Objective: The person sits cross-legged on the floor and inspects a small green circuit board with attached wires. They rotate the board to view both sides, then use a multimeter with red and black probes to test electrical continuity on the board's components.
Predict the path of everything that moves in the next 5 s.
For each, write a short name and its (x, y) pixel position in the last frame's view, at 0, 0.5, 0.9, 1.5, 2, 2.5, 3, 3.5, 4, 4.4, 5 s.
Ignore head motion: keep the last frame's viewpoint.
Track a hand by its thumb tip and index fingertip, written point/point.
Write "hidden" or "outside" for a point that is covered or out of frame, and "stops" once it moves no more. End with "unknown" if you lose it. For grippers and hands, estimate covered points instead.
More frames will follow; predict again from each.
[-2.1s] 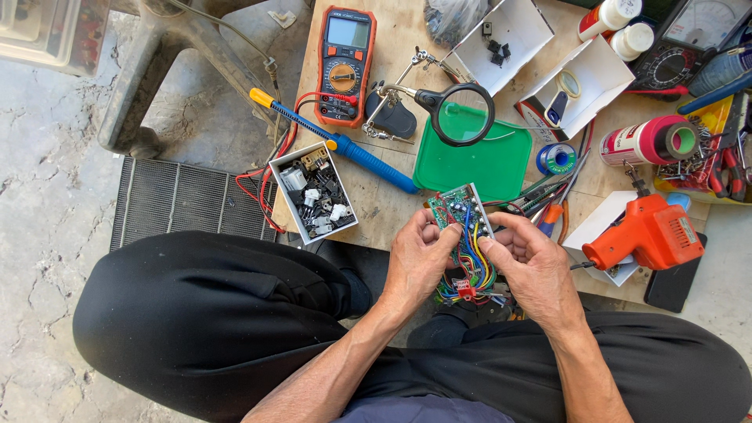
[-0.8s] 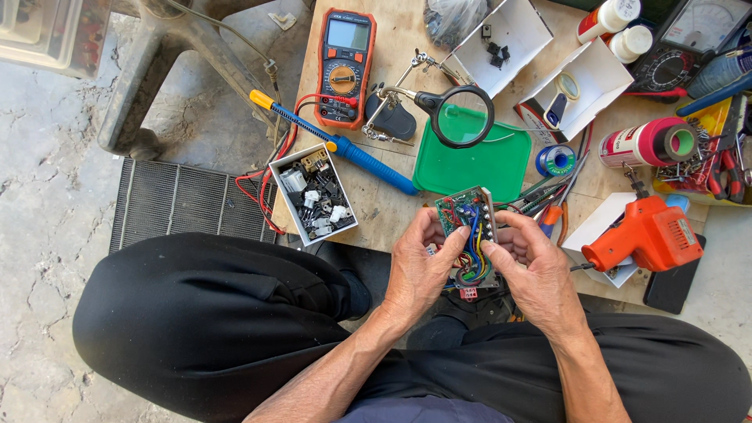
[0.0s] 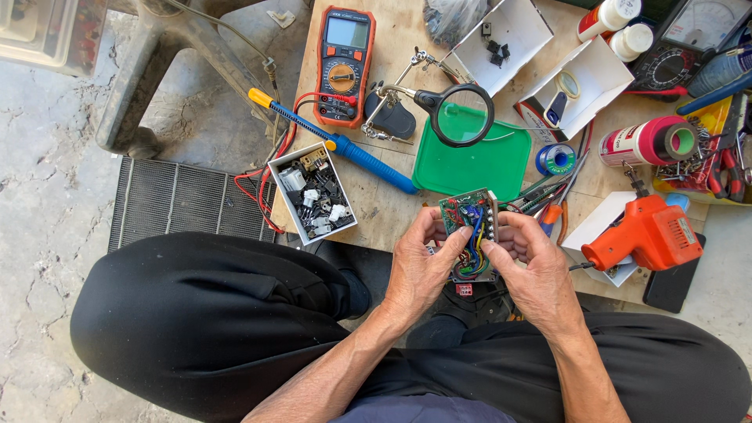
left hand: (468, 229)/(459, 216) (469, 230)/(462, 214) (470, 230)/(462, 215) (468, 228)/(462, 213) (462, 225)/(447, 186) (459, 230)/(449, 186) (461, 229)/(457, 186) (460, 232)/(459, 189) (466, 233)/(455, 195) (473, 233)/(461, 211) (467, 227)/(464, 217)
right hand: (483, 245)/(493, 215) (481, 244)/(492, 214) (481, 243)/(492, 214) (479, 246)/(493, 219) (472, 251)/(493, 232) (461, 255)/(485, 240) (458, 259)/(482, 243) (453, 258)/(476, 240) (455, 256)/(467, 237) stops

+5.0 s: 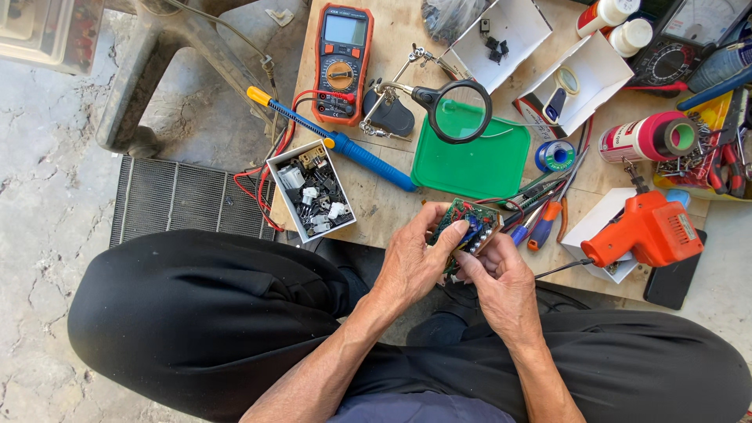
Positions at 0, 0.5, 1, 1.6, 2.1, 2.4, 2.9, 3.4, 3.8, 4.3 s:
green circuit board with wires: (468, 231) (458, 233) (449, 240) (448, 242) (451, 245) (451, 246) (452, 244) stops
left hand: (466, 223)/(463, 214) (465, 225)/(454, 216) (457, 225)/(445, 222) (455, 229)/(444, 222) (439, 214)/(446, 229) (430, 215)/(442, 233) (432, 215)/(444, 225) (435, 217)/(446, 219) (435, 221)/(439, 220) (452, 216)/(446, 210)
right hand: (456, 252)/(467, 235) (455, 256)/(460, 239) (457, 256)/(456, 244) (460, 253)/(454, 243) (474, 244)/(463, 241) (482, 244)/(465, 245) (484, 244)/(470, 235) (482, 245)/(473, 233) (484, 243)/(471, 232) (471, 249)/(473, 230)

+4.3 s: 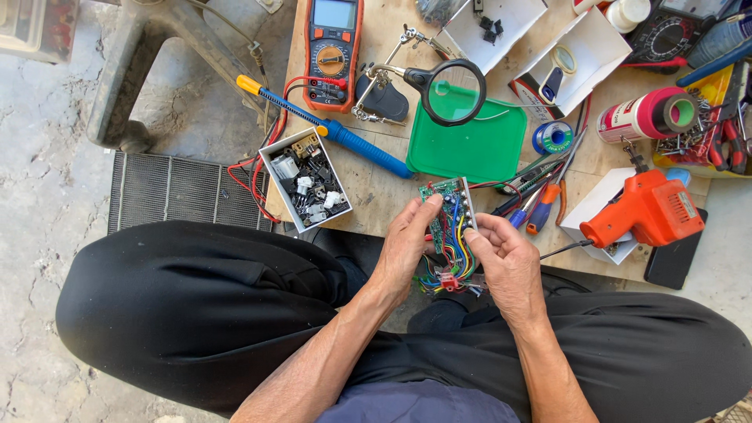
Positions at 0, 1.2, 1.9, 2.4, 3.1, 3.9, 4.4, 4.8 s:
green circuit board with wires: (450, 224) (451, 222) (450, 223) (441, 216) (445, 211) (446, 205) stops
left hand: (446, 200)/(441, 195) (474, 223)/(457, 198) (471, 221)/(455, 200) (451, 207)/(440, 190) (446, 197)/(458, 189) (442, 193)/(459, 181) (441, 190)/(465, 188) (444, 191)/(469, 189)
right hand: (467, 234)/(468, 215) (471, 234)/(476, 212) (470, 235)/(474, 213) (464, 239)/(471, 213) (452, 231)/(465, 217) stops

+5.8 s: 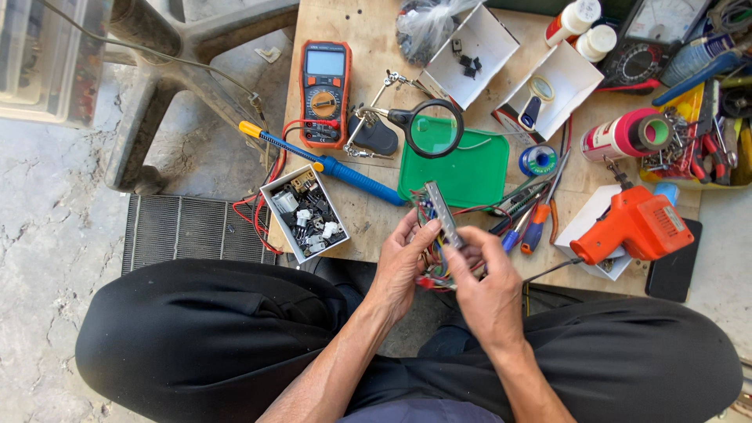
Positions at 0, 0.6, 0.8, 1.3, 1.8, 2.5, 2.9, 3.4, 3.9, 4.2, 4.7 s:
green circuit board with wires: (436, 228) (428, 210) (452, 190) (453, 173) stops
red multimeter probe: hidden (447, 256) (447, 256) (447, 256) (446, 259) (457, 262) (469, 279) (431, 250) (468, 246) (442, 236) (450, 237)
left hand: (434, 223)/(433, 207) (413, 204)/(428, 212) (435, 184)/(447, 197) (423, 189)/(396, 183) (434, 244)/(425, 235) (445, 255)/(423, 251) (452, 294)/(442, 291) (413, 244)/(413, 239) (452, 226)/(448, 228) (422, 212)/(423, 207) (433, 227)/(430, 219)
right hand: (447, 250)/(458, 232) (532, 215)/(527, 205) (516, 234)/(520, 224) (486, 248)/(489, 233) (458, 271)/(472, 244) (489, 292)/(489, 257) (527, 286)/(527, 262) (482, 279)/(483, 250) (530, 271)/(531, 245) (444, 309)/(445, 287) (481, 334)/(462, 324)

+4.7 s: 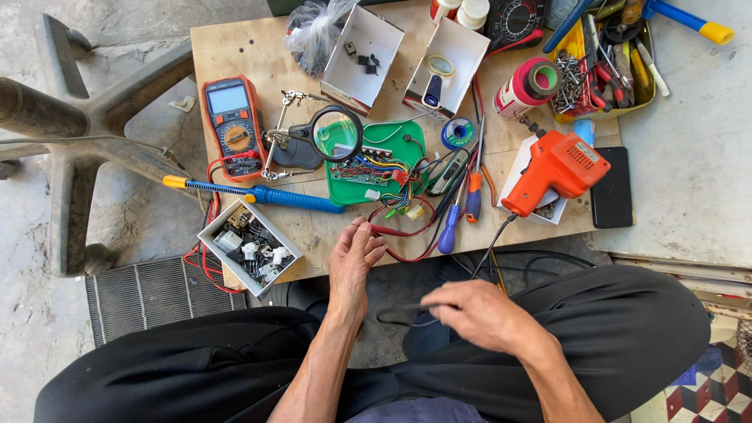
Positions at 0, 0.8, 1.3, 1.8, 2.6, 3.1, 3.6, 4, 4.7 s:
red multimeter probe: (385, 230) (464, 244) (440, 238) (472, 249) (460, 303) (500, 320) (484, 358) (492, 398) (494, 401)
black multimeter probe: (444, 204) (444, 204) (444, 204) hidden hidden hidden hidden (390, 304) (364, 243)
left hand: (366, 226)/(366, 218) (381, 221)/(365, 212) (392, 253)/(395, 234) (426, 299)/(439, 289) (415, 225)/(419, 234) (412, 204)/(389, 241) (362, 247)/(375, 249) (347, 270)/(378, 289) (377, 266)/(386, 270)
right hand: (435, 313)/(419, 309) (444, 268)/(436, 262) (429, 249)/(423, 245) (458, 240)/(442, 245) (428, 309)/(433, 318) (447, 344)/(451, 344) (426, 370)/(432, 373) (419, 414)/(427, 410) (428, 419)/outside

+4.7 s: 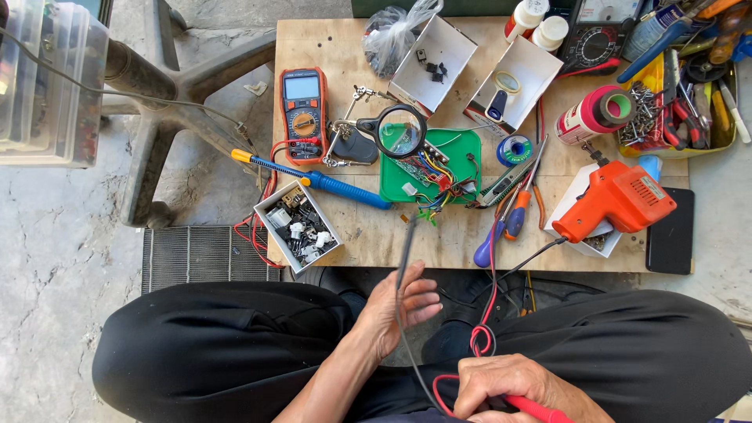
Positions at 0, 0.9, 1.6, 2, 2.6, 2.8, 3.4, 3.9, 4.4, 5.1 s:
red multimeter probe: (532, 409) (511, 191) (503, 189) (498, 185) (499, 185) (495, 186) (493, 188) (492, 187) (508, 191) (518, 210)
black multimeter probe: (408, 241) (420, 200) (415, 187) (412, 185) (413, 184) (413, 183) (414, 182) (413, 184) (417, 188) (437, 194)
left hand: (417, 265)/(424, 271) (424, 208)/(423, 196) (435, 191)/(433, 197) (431, 187)/(433, 199) (432, 188)/(430, 204) (430, 188)/(428, 204) (430, 187)/(427, 203) (433, 187)/(431, 199) (441, 187)/(434, 185) (469, 198)/(462, 179)
right hand: (459, 415)/outside (512, 195)/(507, 191) (490, 194)/(486, 190) (484, 193)/(480, 192) (481, 195)/(480, 195) (477, 196)/(476, 195) (474, 199)/(474, 196) (474, 199)/(473, 198) (502, 194)/(497, 185) (507, 205)/(503, 189)

